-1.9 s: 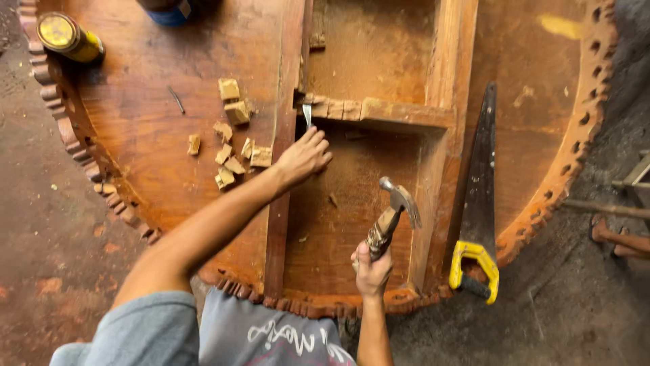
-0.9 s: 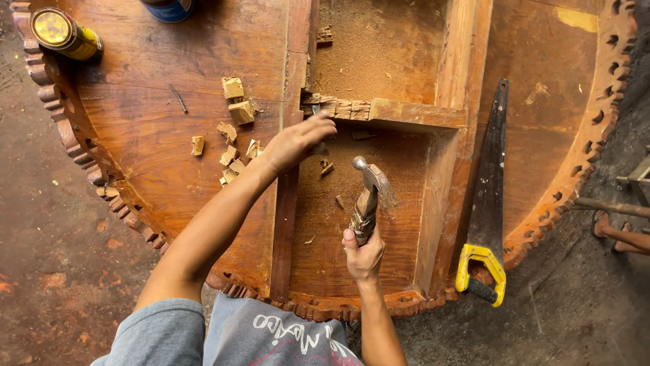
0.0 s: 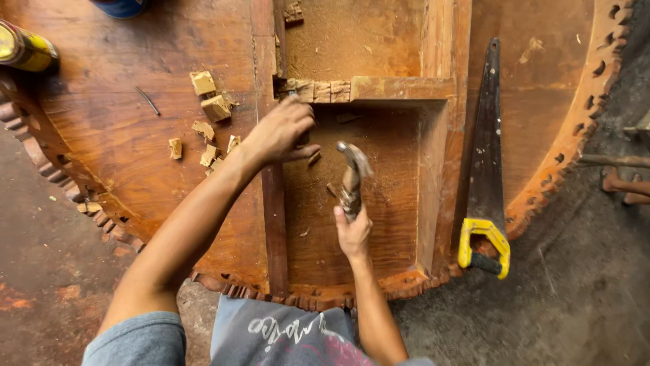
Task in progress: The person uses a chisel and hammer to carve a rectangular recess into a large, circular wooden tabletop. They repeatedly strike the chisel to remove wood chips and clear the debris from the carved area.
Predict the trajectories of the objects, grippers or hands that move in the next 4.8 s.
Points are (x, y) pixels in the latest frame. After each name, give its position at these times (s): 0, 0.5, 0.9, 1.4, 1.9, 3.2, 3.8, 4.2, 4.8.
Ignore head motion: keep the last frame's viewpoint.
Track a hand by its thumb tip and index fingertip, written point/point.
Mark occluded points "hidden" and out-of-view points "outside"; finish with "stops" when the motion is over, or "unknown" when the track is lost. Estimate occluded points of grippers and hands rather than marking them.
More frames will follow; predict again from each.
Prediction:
claw hammer: (351, 183) (365, 196) (370, 203) (356, 187) (358, 186) (344, 129) (344, 129) (344, 129) (361, 180)
wood chisel: (297, 120) (302, 111) (253, 64) (208, 82) (130, 158) (129, 120) (127, 120) (127, 118) (125, 128)
long wood splinter: (278, 57) (278, 57) (274, 68) (268, 83) (186, 111) (187, 106) (186, 106) (186, 105) (186, 94)
left hand: (317, 149)/(310, 134) (321, 148)/(316, 134) (296, 77)/(296, 78) (261, 66)/(260, 79) (200, 137)/(172, 113) (171, 109)/(158, 88) (172, 111)/(157, 88) (171, 110)/(157, 89) (162, 109)/(157, 82)
right hand: (338, 209)/(346, 200) (351, 222)/(354, 217) (360, 224)/(377, 220) (356, 213)/(376, 203) (357, 212)/(377, 201) (302, 94)/(294, 86) (319, 116)/(328, 95) (338, 154)/(357, 133) (358, 219)/(392, 194)

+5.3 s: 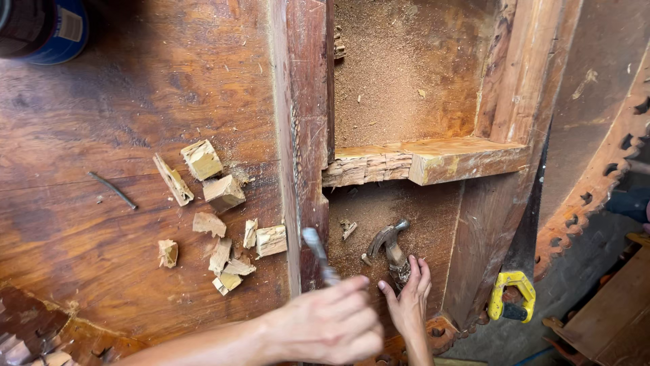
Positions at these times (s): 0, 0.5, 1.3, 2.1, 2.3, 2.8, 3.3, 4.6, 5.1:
claw hammer: (396, 258) (394, 261) (395, 260) (399, 265) (396, 264) (397, 263) (398, 262) (399, 260) (402, 273)
wood chisel: (325, 266) (337, 222) (338, 220) (379, 218) (377, 221) (379, 220) (381, 220) (383, 218) (381, 212)
left hand: (373, 334)/(364, 333) (373, 272)/(375, 261) (359, 259)/(365, 232) (376, 242)/(397, 227) (373, 241)/(395, 224) (375, 241)/(399, 228) (377, 242)/(403, 229) (373, 236)/(406, 226) (365, 228)/(402, 218)
right hand: (380, 283)/(415, 256) (384, 287)/(411, 259) (376, 284)/(411, 261) (381, 279)/(417, 259) (390, 283)/(414, 273) (386, 281)/(408, 272) (387, 279)/(411, 270) (385, 277)/(409, 269) (375, 285)/(384, 277)

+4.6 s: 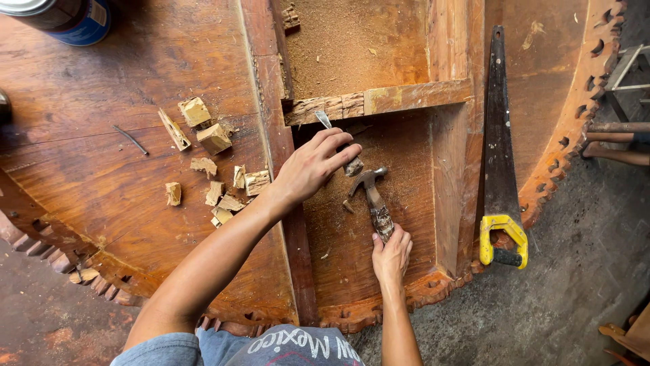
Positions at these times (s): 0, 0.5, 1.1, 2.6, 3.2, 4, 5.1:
claw hammer: (377, 204) (378, 204) (402, 227) (395, 244) (387, 225) (387, 215) (421, 251)
wood chisel: (337, 141) (335, 137) (337, 141) (332, 148) (320, 149) (335, 141) (317, 140)
left hand: (334, 161)/(357, 144) (327, 155)/(352, 137) (331, 148)/(347, 129) (321, 150)/(333, 136) (343, 157)/(347, 148) (364, 166)/(375, 154) (329, 152)/(336, 140)
right hand: (375, 235)/(397, 225) (363, 237)/(371, 230) (371, 252)/(369, 248) (360, 254)/(363, 244) (361, 247)/(363, 246) (362, 239)/(361, 238) (377, 263)/(384, 244)

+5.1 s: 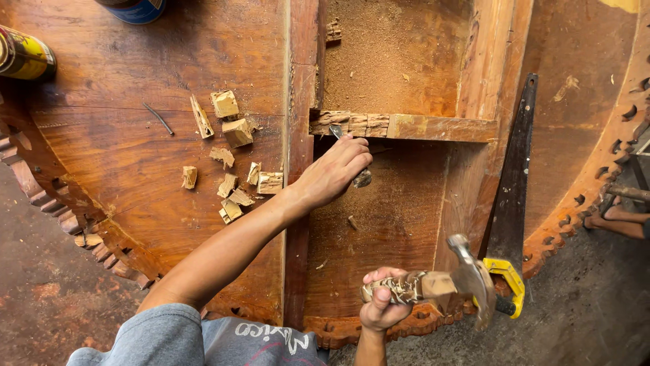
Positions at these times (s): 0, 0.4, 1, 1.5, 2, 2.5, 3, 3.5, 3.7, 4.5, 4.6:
claw hammer: (432, 287) (424, 292) (399, 262) (408, 250) (399, 310) (368, 231) (348, 213) stops
wood chisel: (349, 155) (354, 152) (344, 139) (350, 162) (336, 155) (341, 158) (346, 148) (362, 125) (351, 141) (353, 131) (354, 118)
left hand: (358, 168)/(368, 157) (355, 161)/(365, 153) (349, 155)/(360, 143) (364, 169)/(380, 168) (344, 174)/(362, 163) (351, 201)/(349, 163) (303, 150)/(281, 125) (304, 140)/(284, 116) (303, 149)/(284, 125) (298, 150)/(281, 126) (296, 147)/(280, 123)
right hand: (385, 288)/(394, 270) (373, 279)/(371, 263) (355, 252)/(361, 238) (379, 270)/(377, 268) (366, 295)/(371, 282) (361, 257)/(382, 252) (340, 162)/(350, 150) (375, 117)/(369, 116) (347, 132)/(347, 134) (351, 123)/(349, 127) (351, 108)/(350, 115)

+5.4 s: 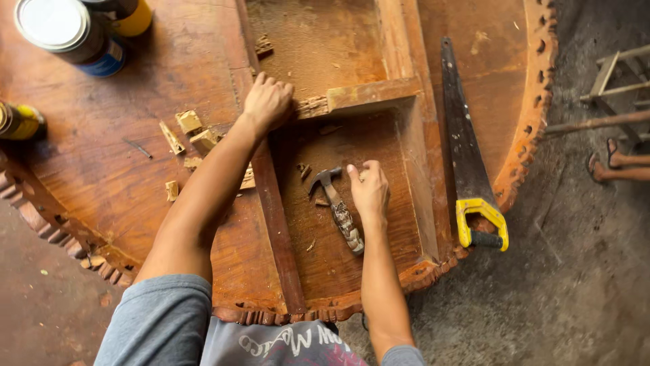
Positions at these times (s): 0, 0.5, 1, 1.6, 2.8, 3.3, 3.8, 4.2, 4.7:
claw hammer: (336, 203) (336, 203) (332, 199) (353, 172) (329, 180) (342, 193) (343, 191) (297, 116) (352, 199)
wood chisel: (338, 155) (354, 181) (354, 195) stops
short jagged wood chip: (278, 94) (278, 94) (278, 94) (278, 94) (278, 94) (278, 94) (278, 94) (269, 97) (259, 101)
left hand: (292, 99)/(286, 93) (287, 84)/(282, 83) (239, 83)/(232, 40) (237, 77)/(231, 51) (224, 55)/(216, 53) (224, 59)/(209, 51) (225, 61)/(218, 56) (224, 67)/(217, 61) (231, 71)/(218, 62)
right hand: (352, 168)/(367, 165) (345, 176)/(368, 166) (339, 234)/(355, 219) (335, 181)/(320, 176) (312, 176)/(297, 176) (324, 184)/(310, 179) (329, 204)/(312, 207) (276, 133)/(267, 140) (326, 225)/(331, 232)

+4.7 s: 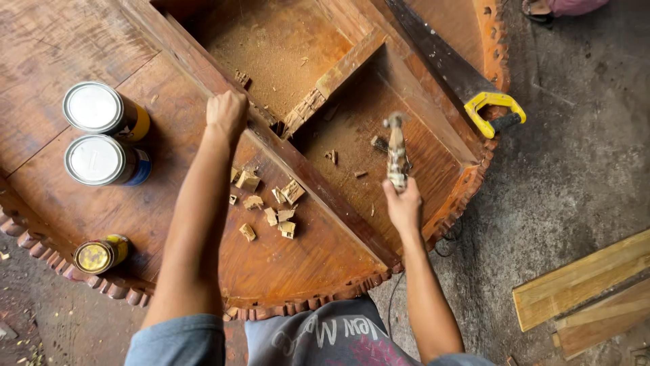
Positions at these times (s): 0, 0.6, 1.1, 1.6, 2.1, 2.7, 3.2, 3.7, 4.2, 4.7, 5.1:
claw hammer: (396, 150) (402, 186) (402, 185) (407, 182) (408, 183) (388, 179) (386, 181) (386, 181) (386, 181) (386, 181) (393, 186)
wood chisel: (387, 149) (387, 149) (387, 149) (387, 149) (387, 149) (387, 149) (387, 149) (387, 149) (387, 149) (387, 149) (407, 156)
short jagged wood chip: (272, 121) (267, 129) (258, 136) (300, 137) (317, 222) (313, 218) stops
left hand: (248, 111)/(235, 110) (268, 111)/(261, 115) (260, 124)/(252, 121) (299, 121)/(294, 114) (322, 216)/(316, 213) (246, 82)/(225, 74) (241, 79)/(221, 68) (242, 78)/(221, 66) (242, 81)/(223, 72) (261, 97)/(251, 81) (398, 146)/(401, 137)
right hand: (387, 182)/(395, 186) (411, 211)/(426, 196) (413, 209)/(426, 197) (414, 208)/(428, 198) (414, 208)/(428, 198) (398, 206)/(408, 187) (290, 115)/(293, 99) (283, 112)/(287, 110) (302, 114)/(302, 105) (398, 200)/(410, 184) (392, 206)/(405, 188)

